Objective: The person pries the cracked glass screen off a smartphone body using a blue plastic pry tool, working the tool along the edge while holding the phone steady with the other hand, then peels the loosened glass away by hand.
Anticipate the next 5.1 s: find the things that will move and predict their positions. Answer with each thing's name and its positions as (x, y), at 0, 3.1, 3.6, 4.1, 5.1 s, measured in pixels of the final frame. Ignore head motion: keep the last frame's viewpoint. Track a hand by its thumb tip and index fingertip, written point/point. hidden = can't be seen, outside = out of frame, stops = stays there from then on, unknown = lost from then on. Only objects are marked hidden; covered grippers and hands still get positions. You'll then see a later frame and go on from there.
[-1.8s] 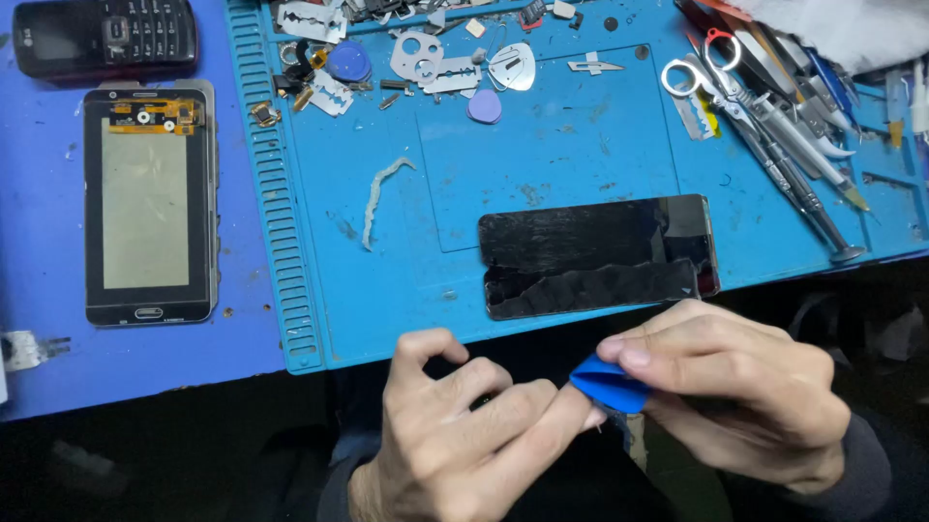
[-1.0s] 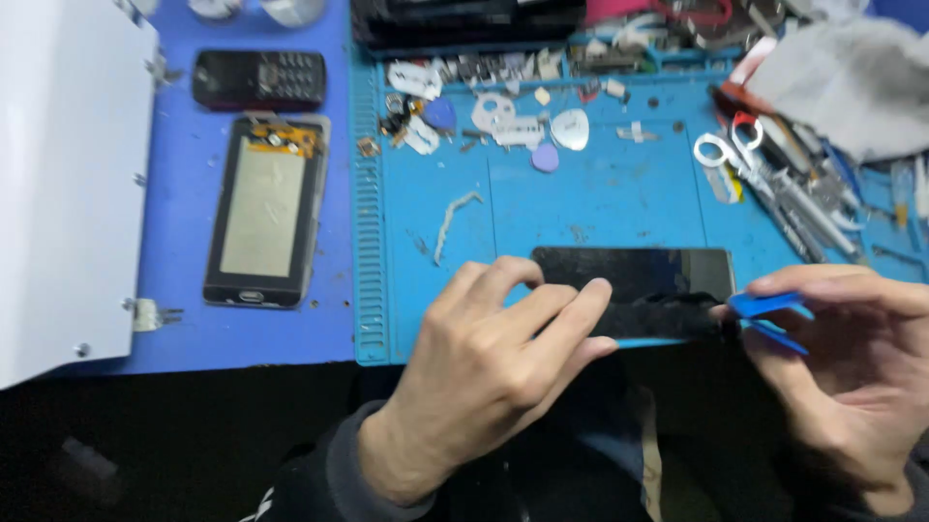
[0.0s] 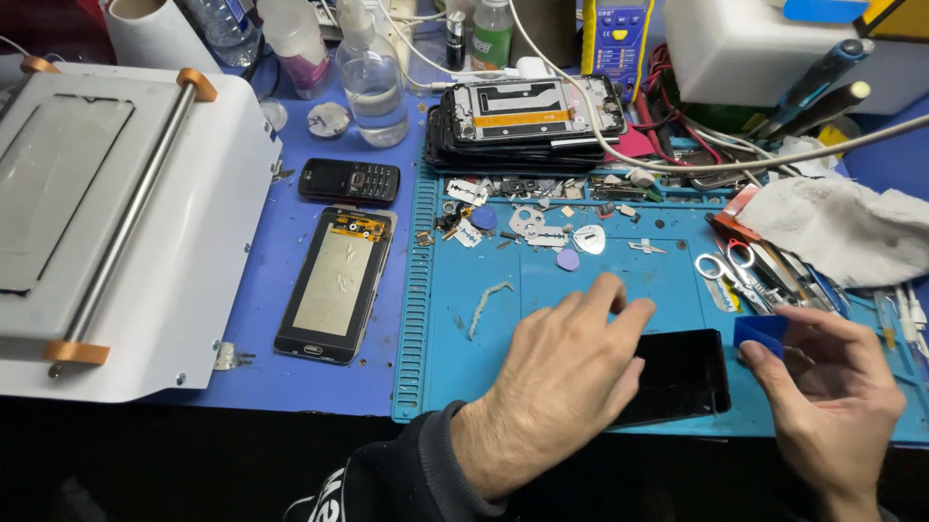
blue plastic pry tool: (759, 335) (742, 324) stops
long white cable: (726, 167) hidden hidden (745, 122) (736, 46)
right hand: (749, 354)/(790, 315) (731, 344)/(773, 305) stops

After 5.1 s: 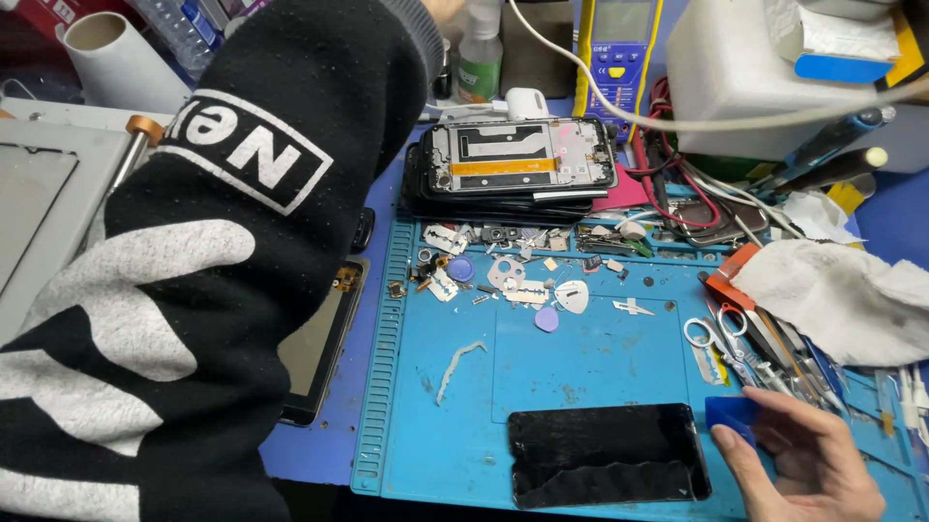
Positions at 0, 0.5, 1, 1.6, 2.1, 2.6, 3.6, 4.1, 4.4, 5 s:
blue plastic pry tool: (732, 416) (732, 417) (746, 431) (745, 449) (748, 442) (748, 446) (761, 454) (754, 464) (748, 456) (797, 445)
black smartphone with cracked glass: (610, 455) (610, 455) (610, 455) (610, 455) (642, 479) (641, 473) (636, 471) (640, 472) stops
long white cable: (718, 128) (729, 149) (749, 188) (749, 188) hidden hidden hidden hidden hidden hidden
right hand: (719, 437)/(764, 400) (719, 436)/(764, 399) (731, 450)/(781, 409) (734, 468)/(775, 427) (734, 459)/(772, 422) (733, 463)/(774, 425) (743, 463)/(812, 435) (732, 479)/(810, 446) (731, 475)/(800, 437) (785, 453)/(839, 426)

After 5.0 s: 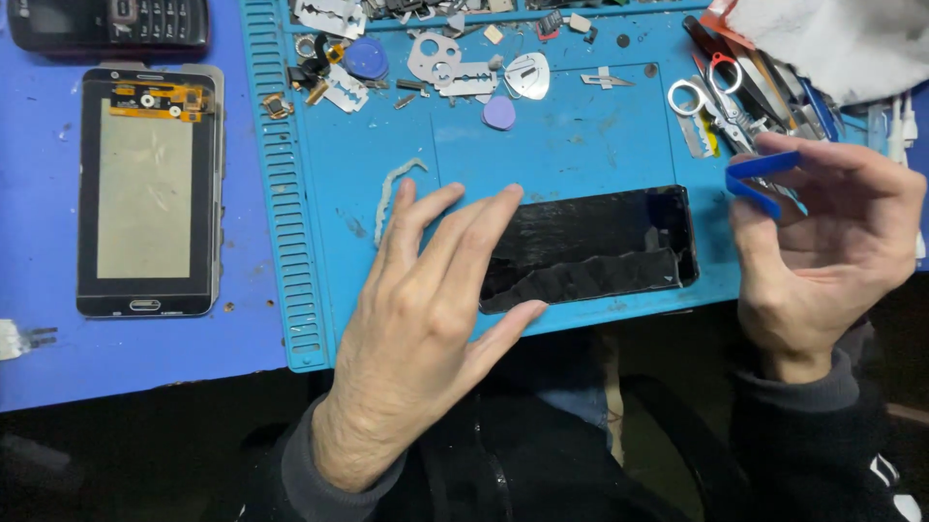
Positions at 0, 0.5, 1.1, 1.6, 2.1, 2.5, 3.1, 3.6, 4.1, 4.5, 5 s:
blue plastic pry tool: (758, 178) (761, 170) (754, 179) (750, 180) (741, 184) (682, 230) (632, 262) (608, 269) stops
black smartphone with cracked glass: (582, 248) (605, 242) (615, 250) (464, 262) (512, 256) stops
left hand: (537, 312)/(511, 194) (621, 292)/(619, 147) (614, 259)/(662, 172) (495, 307)/(493, 174) (545, 315)/(534, 186) (566, 297)/(537, 188) (569, 285)/(527, 203) (576, 295)/(538, 203) stops
right hand: (739, 192)/(816, 142) (741, 185)/(827, 137) (736, 195)/(818, 147) (730, 192)/(810, 143) (716, 199)/(792, 151) (685, 253)/(722, 191) (654, 271)/(650, 250) (639, 281)/(639, 277) (641, 291)/(647, 292) (644, 294)/(653, 297) (647, 298)/(649, 294)

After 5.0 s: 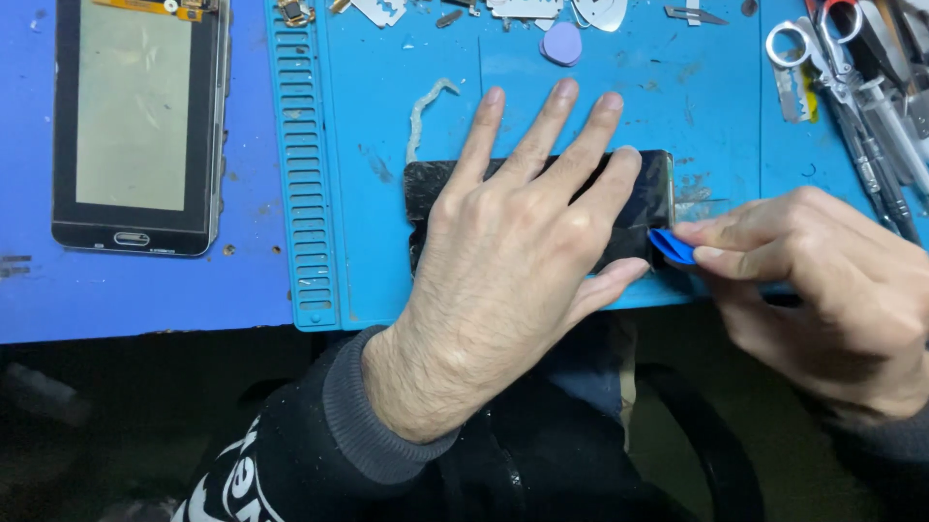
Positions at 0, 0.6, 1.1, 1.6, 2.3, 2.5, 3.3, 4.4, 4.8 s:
right hand: (710, 276)/(720, 273) (716, 280)/(724, 266) (725, 290)/(730, 270) (713, 282)/(723, 271) (696, 280)/(715, 281) (706, 285)/(712, 270) stops

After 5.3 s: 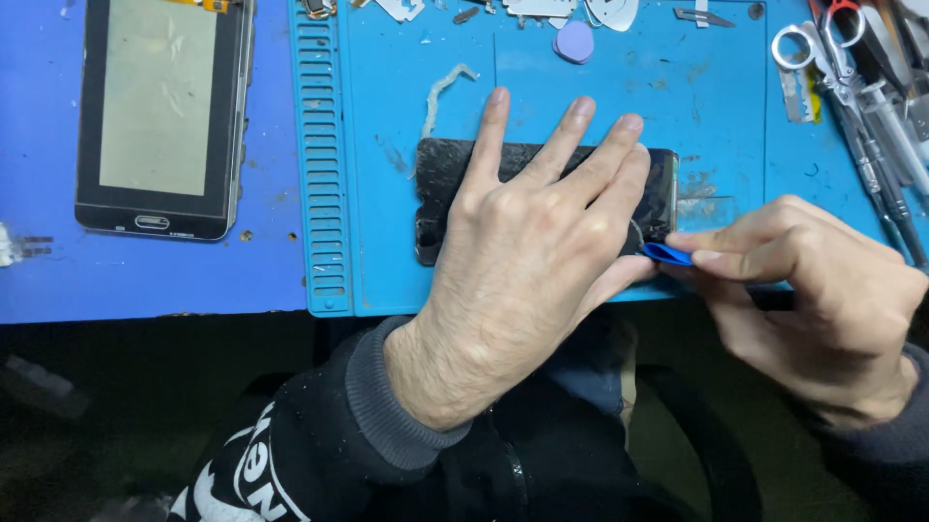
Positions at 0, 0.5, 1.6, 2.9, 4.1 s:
blue plastic pry tool: (669, 255) (715, 258) (690, 259) stops
left hand: (644, 270)/(629, 156) (592, 275)/(605, 152) (570, 246)/(603, 178) stops
right hand: (714, 274)/(726, 271) (737, 276)/(776, 272) (719, 281)/(737, 288) (715, 267)/(748, 280) (709, 272)/(732, 281)

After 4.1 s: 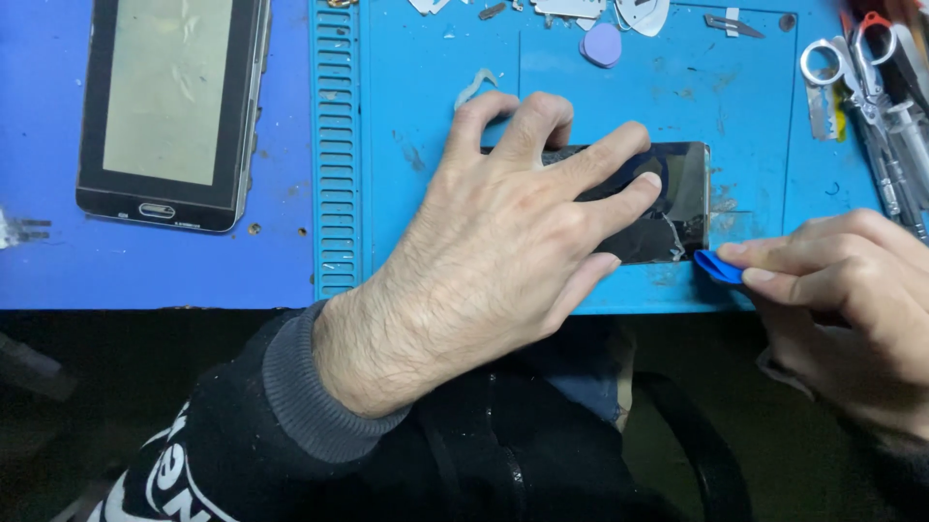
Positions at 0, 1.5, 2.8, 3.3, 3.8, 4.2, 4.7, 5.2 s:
blue plastic pry tool: (718, 268) (711, 270) (691, 277) (696, 265) (696, 264) (689, 264) (699, 265) (713, 258)
right hand: (743, 287)/(769, 300) (737, 299)/(760, 298) (735, 296)/(757, 309) (730, 295)/(757, 299) (730, 287)/(757, 298) (727, 295)/(750, 300) (724, 290)/(749, 293) (729, 289)/(758, 288)

